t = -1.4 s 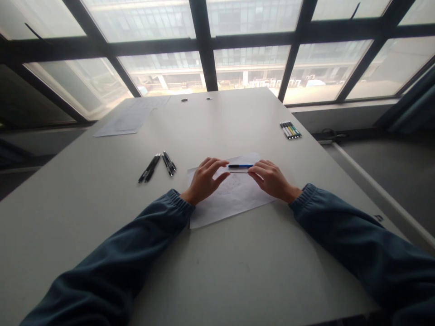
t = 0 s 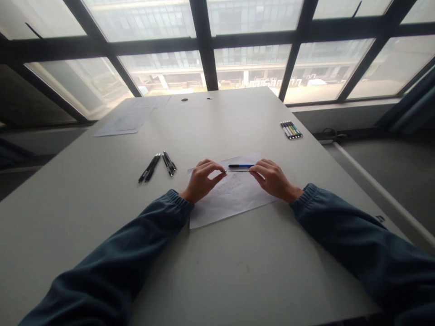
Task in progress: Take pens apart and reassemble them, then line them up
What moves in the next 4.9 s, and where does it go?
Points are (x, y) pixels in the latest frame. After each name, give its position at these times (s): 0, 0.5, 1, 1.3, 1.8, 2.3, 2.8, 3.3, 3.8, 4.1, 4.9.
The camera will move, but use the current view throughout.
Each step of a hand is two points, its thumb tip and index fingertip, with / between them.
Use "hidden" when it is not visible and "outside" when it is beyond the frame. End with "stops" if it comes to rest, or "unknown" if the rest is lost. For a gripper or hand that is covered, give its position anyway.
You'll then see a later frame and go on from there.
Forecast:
blue pen barrel with black grip: (241, 166) (241, 166) (241, 166) (241, 166) (241, 166) (243, 168) (247, 161) (257, 156) (252, 159) (246, 164) (240, 168)
thin pen refill: (239, 171) (238, 173) (237, 174) (237, 174) (237, 176) (238, 173) (235, 168) (227, 161) (230, 163) (229, 167) hidden
left hand: (227, 175)/(224, 173) (228, 177)/(226, 175) (227, 175)/(224, 175) (228, 176)/(227, 175) (228, 177)/(230, 177) (227, 175)/(229, 175) (224, 171)/(225, 171) (217, 166)/(218, 166) (219, 167)/(220, 168) (221, 170)/(223, 170) (225, 172)/(226, 172)
right hand: (252, 173)/(250, 176) (250, 175)/(249, 178) (250, 176)/(249, 179) (250, 176)/(248, 180) (248, 177)/(247, 181) (253, 163)/(249, 162) (254, 163)/(253, 163) (262, 157)/(261, 158) (259, 159)/(258, 160) (254, 164)/(253, 165) (250, 167)/(249, 169)

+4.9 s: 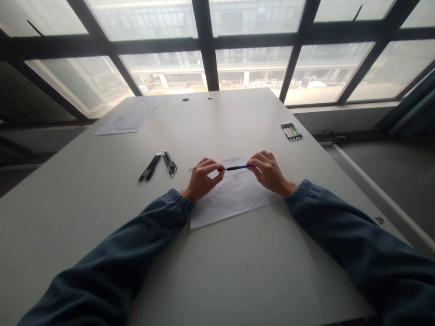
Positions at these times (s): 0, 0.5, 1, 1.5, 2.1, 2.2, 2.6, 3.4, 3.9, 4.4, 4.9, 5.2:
left hand: (224, 171)/(225, 171) (226, 172)/(225, 169) (227, 172)/(225, 169) (227, 174)/(226, 170) (229, 175)/(227, 171) (229, 175)/(228, 171) (229, 175)/(228, 170) (226, 170)/(222, 176) (229, 174)/(226, 164) (225, 169)/(220, 179) (227, 171)/(227, 169) (226, 170)/(225, 168)

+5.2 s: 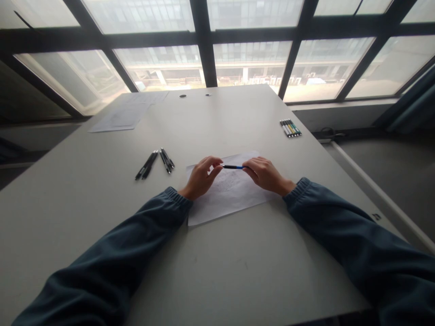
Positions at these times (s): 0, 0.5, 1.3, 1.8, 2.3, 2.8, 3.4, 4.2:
blue pen barrel with black grip: (237, 168) (237, 169) (237, 167) (251, 162) (265, 166) (255, 161) (263, 173) (255, 175)
small pen tip cone: (222, 166) (222, 169) (232, 172) (237, 174) (256, 184) (238, 168) (238, 178) hidden
left hand: (223, 167)/(222, 165) (223, 168)/(220, 177) (222, 167)/(222, 164) (226, 179)/(229, 171) (223, 177)/(226, 172) stops
right hand: (244, 170)/(243, 170) (243, 172)/(242, 172) (244, 168)/(244, 166) (264, 142)/(261, 149) (267, 145)/(260, 145) (267, 141)/(253, 153) (240, 175)/(246, 177) (237, 185)/(245, 186)

